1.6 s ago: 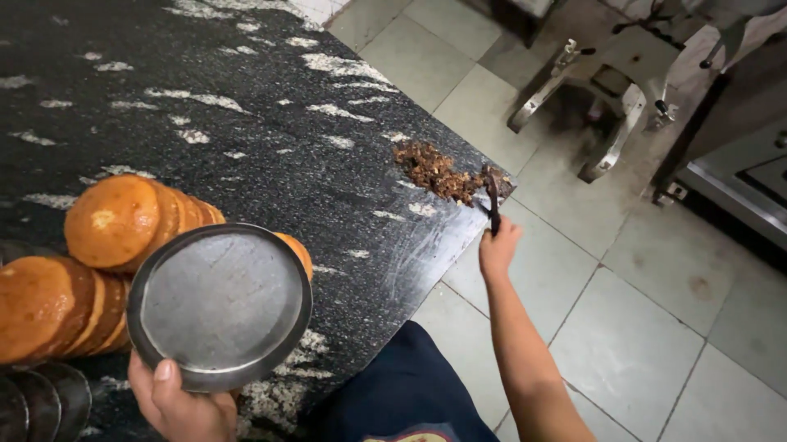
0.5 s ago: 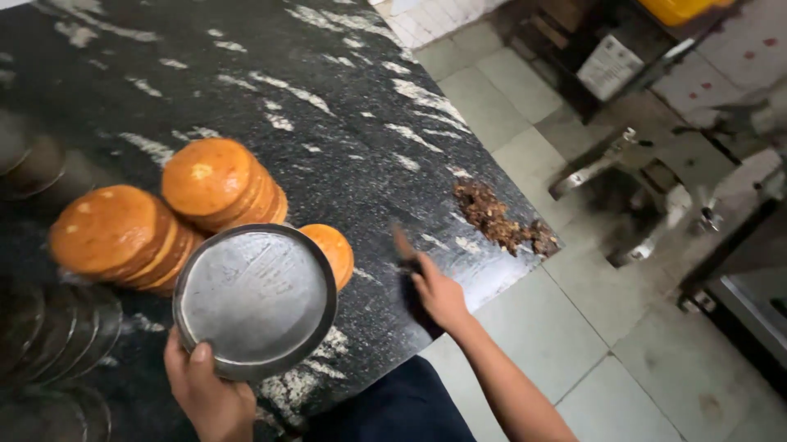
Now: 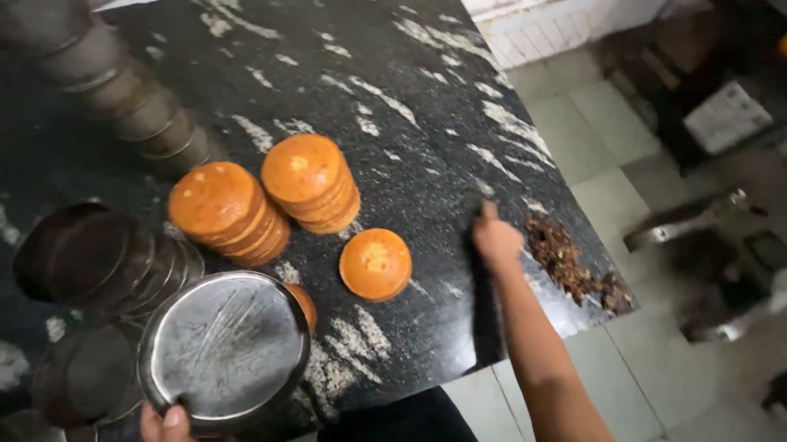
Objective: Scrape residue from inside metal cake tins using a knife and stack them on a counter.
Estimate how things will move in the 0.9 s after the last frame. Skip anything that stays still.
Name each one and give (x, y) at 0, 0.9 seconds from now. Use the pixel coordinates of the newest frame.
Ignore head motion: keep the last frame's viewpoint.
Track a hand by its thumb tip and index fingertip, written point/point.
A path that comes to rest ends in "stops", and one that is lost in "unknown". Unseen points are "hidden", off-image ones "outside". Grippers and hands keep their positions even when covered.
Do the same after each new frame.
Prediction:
black-handled knife: (480, 203) (514, 206)
right hand: (480, 216)/(487, 203) (497, 221)/(508, 214)

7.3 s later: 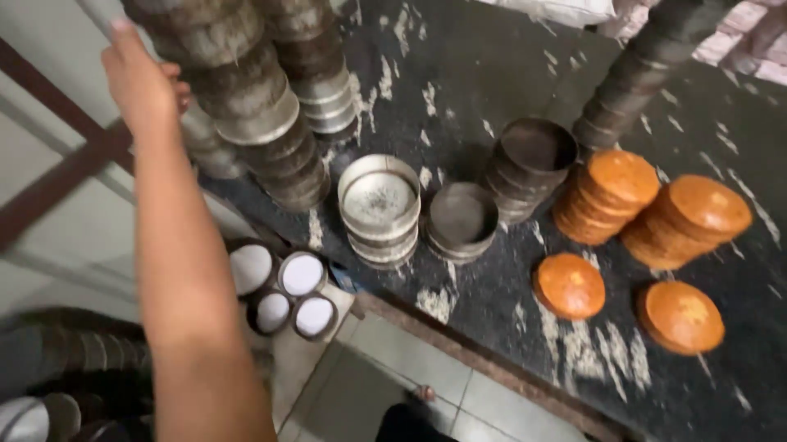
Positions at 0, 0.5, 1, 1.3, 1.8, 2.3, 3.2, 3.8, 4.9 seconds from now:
black-handled knife: hidden outside outside (531, 367) (524, 316) (514, 300) (505, 299) (506, 286) hidden
dark round cake tin: hidden hidden hidden (441, 288) (455, 283) (469, 303) (467, 303) (469, 293) (505, 277)
round golden cake: hidden hidden hidden (466, 282) (496, 279) hidden hidden hidden hidden

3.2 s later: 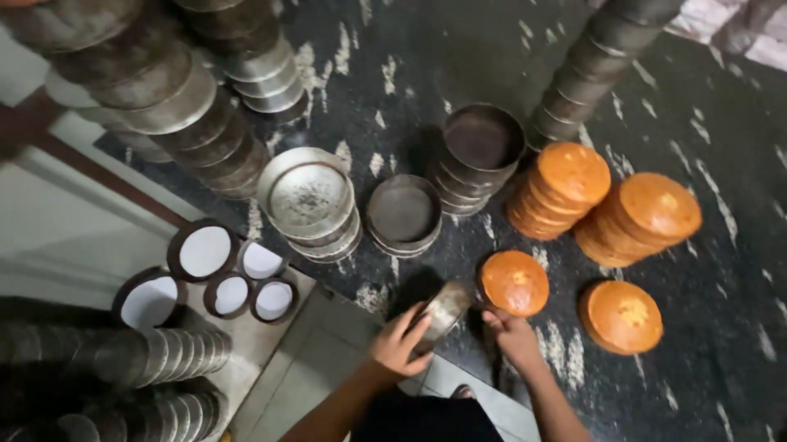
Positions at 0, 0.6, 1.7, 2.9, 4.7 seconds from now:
black-handled knife: (482, 309) (479, 302) hidden (491, 339) (491, 339)
dark round cake tin: (440, 316) (443, 305) (470, 306) (397, 195) (394, 205)
round golden cake: hidden hidden hidden (543, 375) (645, 324)
left hand: (429, 356)/(429, 314) (446, 323)/(437, 275) (439, 349)/(435, 297) (353, 198)/(383, 196) (195, 276)/(196, 270)
right hand: (486, 314)/(488, 305) (482, 315)/(489, 301) (549, 322)/(509, 251) (588, 376)/(564, 349) (696, 329)/(690, 333)

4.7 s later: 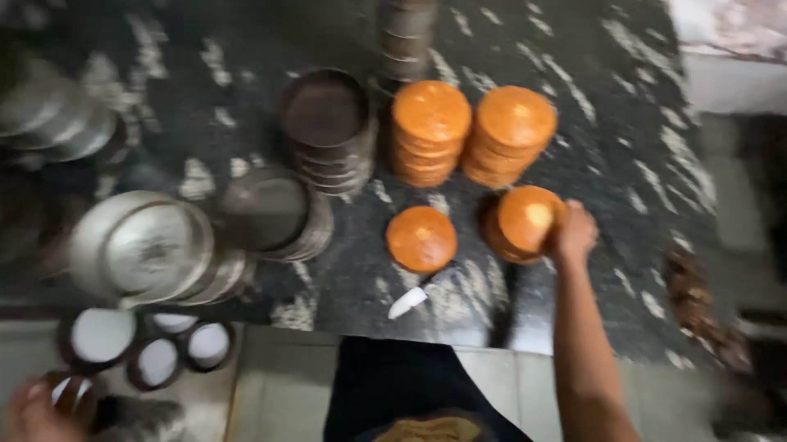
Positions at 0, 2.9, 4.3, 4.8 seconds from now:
black-handled knife: (419, 293) (429, 305) (374, 286) (376, 283)
round golden cake: (531, 219) (515, 216) stops
right hand: (570, 205)/(568, 209) (433, 329)/(440, 319) (379, 297)/(377, 285) (383, 292)/(381, 286)

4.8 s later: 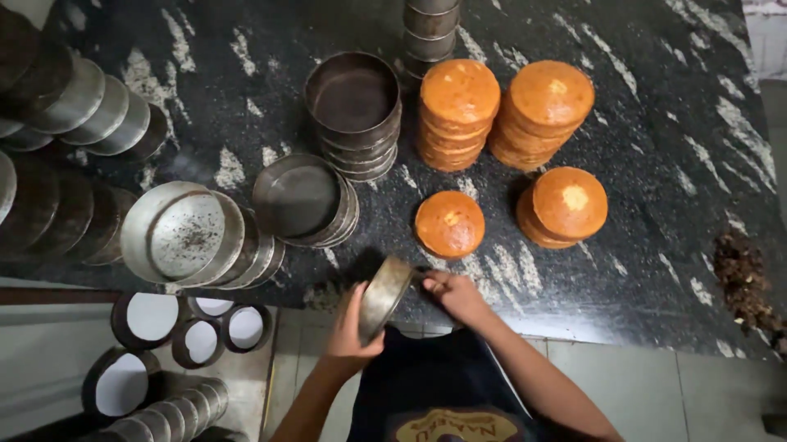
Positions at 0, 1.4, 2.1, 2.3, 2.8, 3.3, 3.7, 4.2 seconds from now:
dark round cake tin: (384, 298) (382, 286) (429, 293) (421, 287) (288, 192) (275, 193) (284, 187) (284, 187)
round golden cake: hidden hidden hidden hidden (482, 295) (501, 300) (609, 251) (565, 191)
left hand: (381, 331)/(360, 283) (369, 299)/(360, 274) (437, 395)/(421, 333) (433, 372)/(415, 311) (234, 218)/(275, 191) (268, 219)/(237, 211) (254, 222)/(242, 217) (275, 299)/(260, 293)
right hand: (428, 283)/(425, 276) (408, 251)/(396, 243) (528, 267)/(425, 239) (489, 252)/(436, 236) (516, 279)/(486, 261) (550, 285)/(517, 266) (681, 246)/(641, 212) (546, 193)/(575, 153)

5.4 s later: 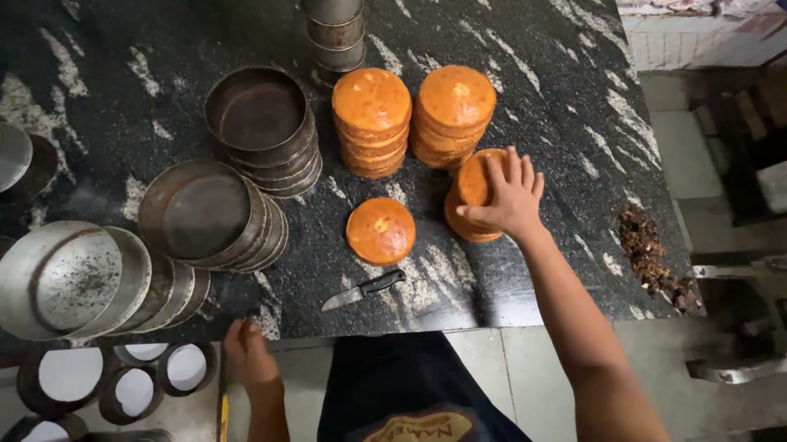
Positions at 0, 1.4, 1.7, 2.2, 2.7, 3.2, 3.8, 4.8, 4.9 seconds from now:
black-handled knife: (363, 290) (345, 303) (478, 281) (331, 308) (518, 289) (509, 290) (436, 272) (593, 298) (616, 300)
left hand: (252, 329)/(242, 322) (263, 339)/(257, 326) (262, 339)/(258, 327) (252, 337)/(248, 323) (264, 330)/(259, 319) (353, 300)/(341, 287) (377, 312)/(362, 296) (420, 294)/(409, 278) (421, 296)/(409, 280)
right hand: (463, 213)/(492, 156) (362, 338)/(356, 305) (470, 314)/(481, 286) (355, 341)/(350, 309) (503, 314)/(518, 294) (505, 321)/(514, 294) (442, 307)/(444, 274) (592, 334)/(595, 307) (615, 331)/(623, 307)

